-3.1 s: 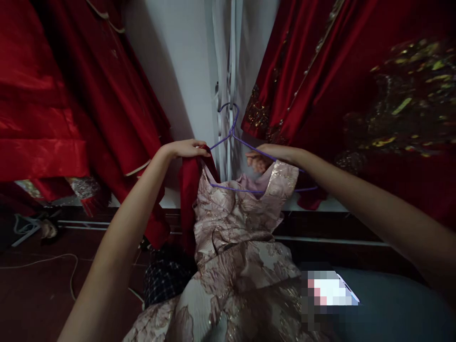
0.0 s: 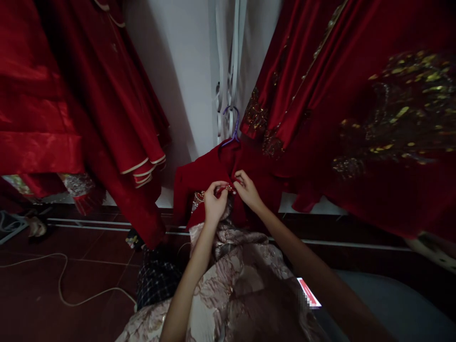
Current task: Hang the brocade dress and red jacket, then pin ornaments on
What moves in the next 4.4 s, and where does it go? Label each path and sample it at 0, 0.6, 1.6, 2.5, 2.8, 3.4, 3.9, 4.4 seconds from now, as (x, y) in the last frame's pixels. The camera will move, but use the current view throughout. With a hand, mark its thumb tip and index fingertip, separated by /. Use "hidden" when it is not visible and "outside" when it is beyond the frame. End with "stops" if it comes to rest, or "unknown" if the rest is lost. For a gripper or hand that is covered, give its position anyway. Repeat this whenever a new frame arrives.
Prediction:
red jacket: (232, 173) (231, 179) (230, 178) (229, 182) (231, 184) (230, 181) (231, 182) (232, 178)
left hand: (224, 191)/(226, 186) (228, 194)/(226, 190) (228, 190)/(226, 190) (220, 189)/(223, 184) (207, 214)/(209, 202) (220, 212)/(224, 201) (199, 195)/(197, 191) (204, 197)/(203, 199)
right hand: (234, 185)/(236, 181) (235, 193)/(237, 187) (231, 189)/(229, 180) (231, 191)/(230, 176) (216, 214)/(218, 190) (236, 206)/(231, 202) (234, 220)/(227, 207) (260, 197)/(262, 185)

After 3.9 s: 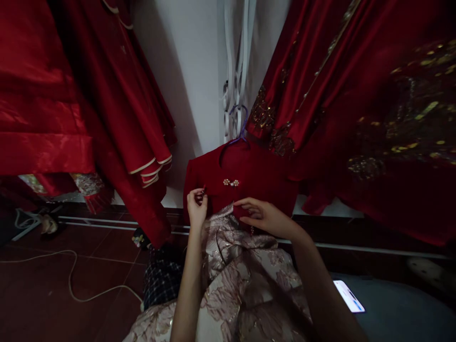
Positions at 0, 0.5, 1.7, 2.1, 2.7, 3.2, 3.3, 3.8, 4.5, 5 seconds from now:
left hand: (206, 195)/(203, 191) (211, 197)/(210, 200) (213, 199)/(208, 192) (212, 199)/(209, 191) (208, 199)/(207, 193) (209, 198)/(208, 194) (206, 200)/(205, 193) (207, 219)/(208, 205) (209, 207)/(199, 195) (208, 207)/(191, 191)
right hand: (243, 222)/(236, 208) (271, 199)/(273, 186) (215, 195)/(215, 191) (216, 194)/(216, 190) (214, 195)/(212, 190) (213, 193)/(211, 190) (215, 193)/(212, 191) (234, 216)/(230, 217) (229, 222)/(231, 219) (235, 219)/(242, 216)

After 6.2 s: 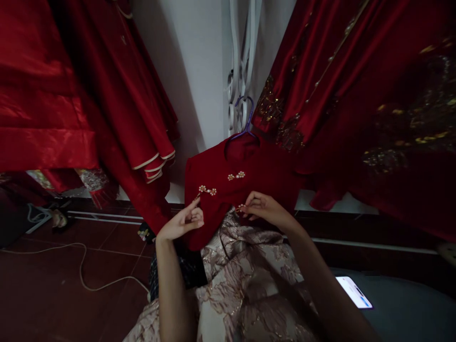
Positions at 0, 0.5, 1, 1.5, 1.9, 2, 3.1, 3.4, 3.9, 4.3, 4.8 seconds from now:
left hand: (203, 224)/(205, 199) (230, 214)/(213, 192) (217, 217)/(216, 210) (216, 208)/(215, 203) (223, 211)/(222, 210) (223, 212)/(223, 211) (230, 215)/(228, 213) (228, 215)/(228, 213) (225, 216)/(227, 214) (217, 215)/(215, 213) (228, 216)/(225, 212)
right hand: (243, 209)/(249, 207) (239, 209)/(245, 207) (232, 215)/(230, 215) (228, 210)/(227, 206) (227, 209)/(225, 204) (228, 210)/(225, 204) (232, 210)/(227, 206) (231, 210)/(227, 206) (230, 210)/(226, 206) (246, 196)/(242, 192) (235, 212)/(231, 207)

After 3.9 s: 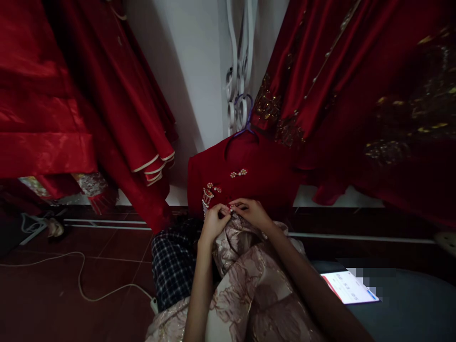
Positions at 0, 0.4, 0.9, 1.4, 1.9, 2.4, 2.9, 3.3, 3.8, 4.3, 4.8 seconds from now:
red jacket: (241, 179) (242, 180) (241, 179) (242, 180) (243, 179) (243, 179) (247, 180) (249, 180) (248, 179) (245, 161) (245, 155)
left hand: (229, 215)/(231, 213) (221, 214)/(218, 213) (232, 215)/(228, 212) (233, 215)/(228, 213) (228, 205)/(225, 202) (216, 189)/(218, 186) (232, 177)/(233, 180) (244, 176)/(241, 174) (243, 174)/(242, 176) (216, 164)/(205, 147) (209, 168)/(204, 148)
right hand: (233, 209)/(229, 205) (249, 194)/(245, 190) (239, 211)/(235, 206) (235, 213)/(234, 210) (238, 213)/(236, 211) (242, 215)/(239, 213) (257, 221)/(253, 219) (257, 224)/(251, 222) (263, 201)/(256, 199) (241, 162)/(267, 152) (269, 162)/(278, 158)

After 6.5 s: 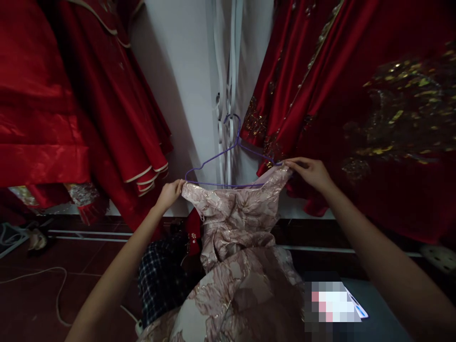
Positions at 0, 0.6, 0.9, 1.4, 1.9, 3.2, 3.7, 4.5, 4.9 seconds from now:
pink brocade dress: (237, 264) (238, 266) (239, 270) (238, 271) (234, 270) (234, 270) (235, 272) (235, 273) (234, 276)
red jacket: (192, 236) (192, 236) (192, 236) (192, 236) (192, 236) (192, 236) (194, 242) (209, 180) (193, 201)
left hand: (185, 183)/(186, 188) (245, 206)/(240, 203) (245, 214)/(242, 211) (245, 211)/(239, 209) (215, 188)/(215, 188) (195, 170)/(198, 171) (202, 229)/(193, 216) (213, 152)/(210, 156) (210, 161)/(208, 163)
right hand: (288, 164)/(284, 162) (279, 190)/(275, 189) (301, 181)/(298, 180) (292, 175)/(290, 174) (276, 166)/(275, 166) (275, 165)/(275, 167) (276, 165)/(275, 168) (277, 166)/(280, 170) (248, 161)/(254, 174)

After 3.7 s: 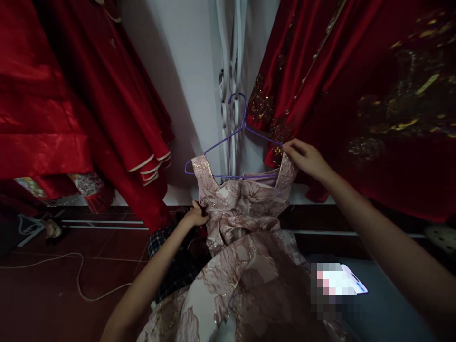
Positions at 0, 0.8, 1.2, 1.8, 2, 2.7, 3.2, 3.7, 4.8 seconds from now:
red jacket: (200, 228) (215, 164) (200, 187) (199, 187) (199, 186) (205, 183) (230, 166) (234, 162) (239, 173)
left hand: (207, 216)/(198, 204) (217, 138)/(214, 142) (214, 147)/(212, 150) (208, 148)/(207, 151) (206, 147)/(205, 150) (208, 158)/(204, 162) (213, 162)/(209, 164) (212, 159)/(207, 158) (237, 186)/(235, 184)
right hand: (284, 149)/(283, 153) (285, 150)/(289, 154) (254, 146)/(261, 160) (242, 176)/(236, 180) (237, 174)/(235, 180) (281, 132)/(291, 132) (288, 153)/(295, 150) (260, 174)/(267, 172) (244, 186)/(242, 178)

